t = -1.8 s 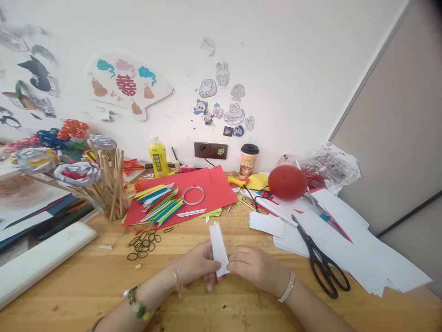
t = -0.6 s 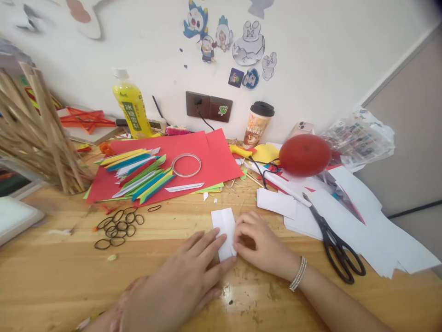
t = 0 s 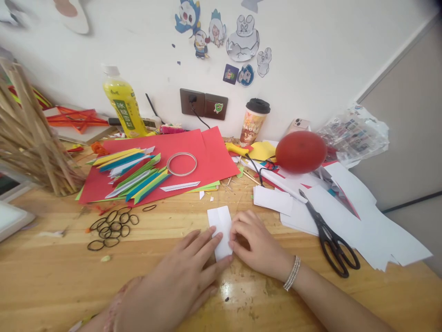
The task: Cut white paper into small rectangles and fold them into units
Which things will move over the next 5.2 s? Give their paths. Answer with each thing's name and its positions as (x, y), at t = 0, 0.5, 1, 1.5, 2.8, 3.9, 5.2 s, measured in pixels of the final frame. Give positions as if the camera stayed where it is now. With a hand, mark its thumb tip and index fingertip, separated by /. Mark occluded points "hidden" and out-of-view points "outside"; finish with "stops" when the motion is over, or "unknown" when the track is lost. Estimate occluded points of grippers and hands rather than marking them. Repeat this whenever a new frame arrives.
white paper rectangle folded into a unit: (221, 231) (222, 232) (220, 241) (227, 273) (239, 273) (239, 273) (222, 234)
left hand: (213, 283)/(232, 259) (211, 283)/(233, 259) (215, 286)/(236, 268) (213, 281)/(236, 265) (204, 286)/(224, 257) (217, 309)/(229, 251) (208, 275)/(227, 260)
right hand: (233, 240)/(234, 243) (234, 238)/(237, 234) (232, 234)/(237, 219) (227, 243)/(235, 228) (231, 244)/(227, 245) (250, 241)/(231, 245) (229, 248)/(233, 246)

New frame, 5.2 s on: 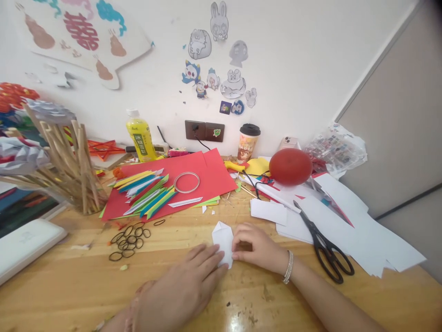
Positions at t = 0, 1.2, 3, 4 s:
white paper rectangle folded into a unit: (223, 243) (224, 244) (242, 274) (241, 277)
left hand: (212, 282)/(228, 268) (219, 295)/(235, 266) (212, 291)/(239, 281) (208, 275)/(227, 264)
right hand: (230, 257)/(233, 255) (231, 255)/(234, 253) (231, 245)/(236, 241) (235, 255)/(226, 260)

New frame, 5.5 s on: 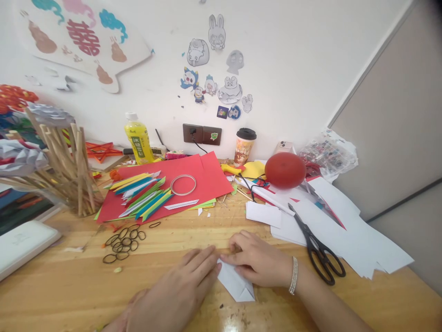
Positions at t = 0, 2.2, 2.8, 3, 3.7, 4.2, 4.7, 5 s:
white paper rectangle folded into a unit: (235, 280) (223, 256) (222, 253) (223, 252) (223, 250) (222, 253) (218, 250) (216, 271)
left hand: (201, 279)/(222, 266) (213, 267)/(207, 279) (213, 260)/(210, 270) (212, 256)/(210, 266) (218, 261)/(225, 259) (205, 272)/(210, 276) (205, 268)/(209, 248) (213, 285)/(222, 253)
right hand: (236, 265)/(218, 262) (236, 261)/(238, 266) (233, 257)/(237, 262) (234, 256)/(238, 260) (235, 254)/(239, 258) (237, 255)/(240, 254) (236, 268)/(231, 263) (233, 268)/(221, 266)

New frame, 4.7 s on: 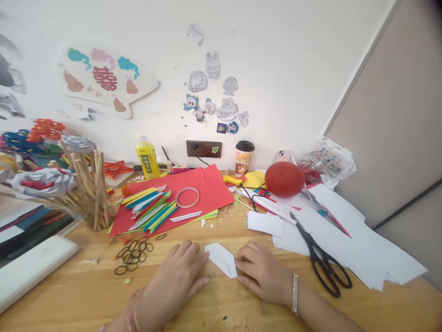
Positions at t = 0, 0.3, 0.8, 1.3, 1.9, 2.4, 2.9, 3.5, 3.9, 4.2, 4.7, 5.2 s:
white paper rectangle folded into a unit: (222, 260) (220, 282) (228, 256) (228, 256) (225, 256) (225, 256) (225, 255) (225, 255) (225, 254) (228, 253) (226, 254) (225, 257)
left hand: (209, 278)/(212, 259) (217, 296)/(225, 263) (216, 281)/(219, 263) (212, 269)/(222, 262) (217, 260)/(217, 269) (216, 257)/(213, 263) (215, 254)/(213, 261) (214, 255)/(212, 262) (213, 255)/(211, 260) (219, 263)/(229, 256) (203, 265)/(215, 258) (213, 268)/(223, 264)
right hand: (239, 278)/(234, 273) (236, 278)/(224, 276) (239, 261)/(243, 257) (239, 260)/(238, 260) (240, 261)/(239, 264) (238, 257)/(240, 263) (240, 256)/(240, 262) (242, 255)/(242, 262) (241, 254)/(242, 262) (240, 254)/(242, 259) (240, 254)/(242, 255) (236, 263)/(234, 264)

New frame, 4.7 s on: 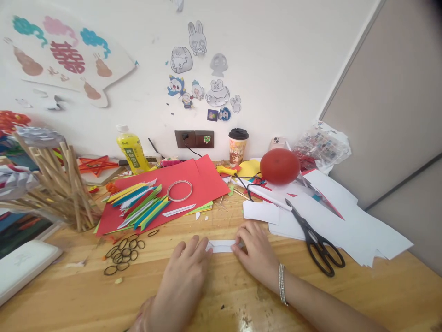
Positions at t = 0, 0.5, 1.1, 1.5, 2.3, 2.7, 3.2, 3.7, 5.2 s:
white paper rectangle folded into a unit: (222, 245) (221, 250) (223, 252) (227, 251) (223, 252) (220, 252) (219, 253) (223, 262) (179, 219)
left hand: (199, 258)/(211, 250) (208, 261)/(219, 256) (212, 250)/(212, 259) (216, 261)/(227, 254) (207, 307)/(215, 261) (193, 294)/(202, 273) (203, 252)/(206, 261) (209, 257)/(209, 268) (184, 227)/(178, 239)
right hand: (237, 245)/(238, 245) (233, 253)/(231, 254) (236, 247)/(235, 252) (234, 243)/(232, 247) (251, 253)/(235, 251) (246, 251)/(236, 251) (236, 244)/(237, 250) (228, 257)/(233, 265) (250, 224)/(246, 238)

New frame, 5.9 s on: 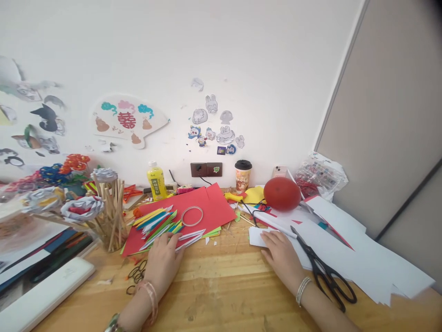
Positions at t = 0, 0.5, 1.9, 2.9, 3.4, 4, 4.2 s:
small white paper rectangle: (264, 238) (265, 238) (229, 287) (231, 287) stops
left hand: (180, 243)/(181, 235) (193, 250)/(195, 247) (237, 330)/(239, 306) (237, 328)/(239, 306) outside/(240, 308) stops
right hand: (265, 247)/(259, 241) (271, 240)/(264, 245) (241, 285)/(233, 286) (238, 283)/(233, 284) (237, 287)/(233, 283) (243, 283)/(244, 283) (243, 279)/(244, 283)

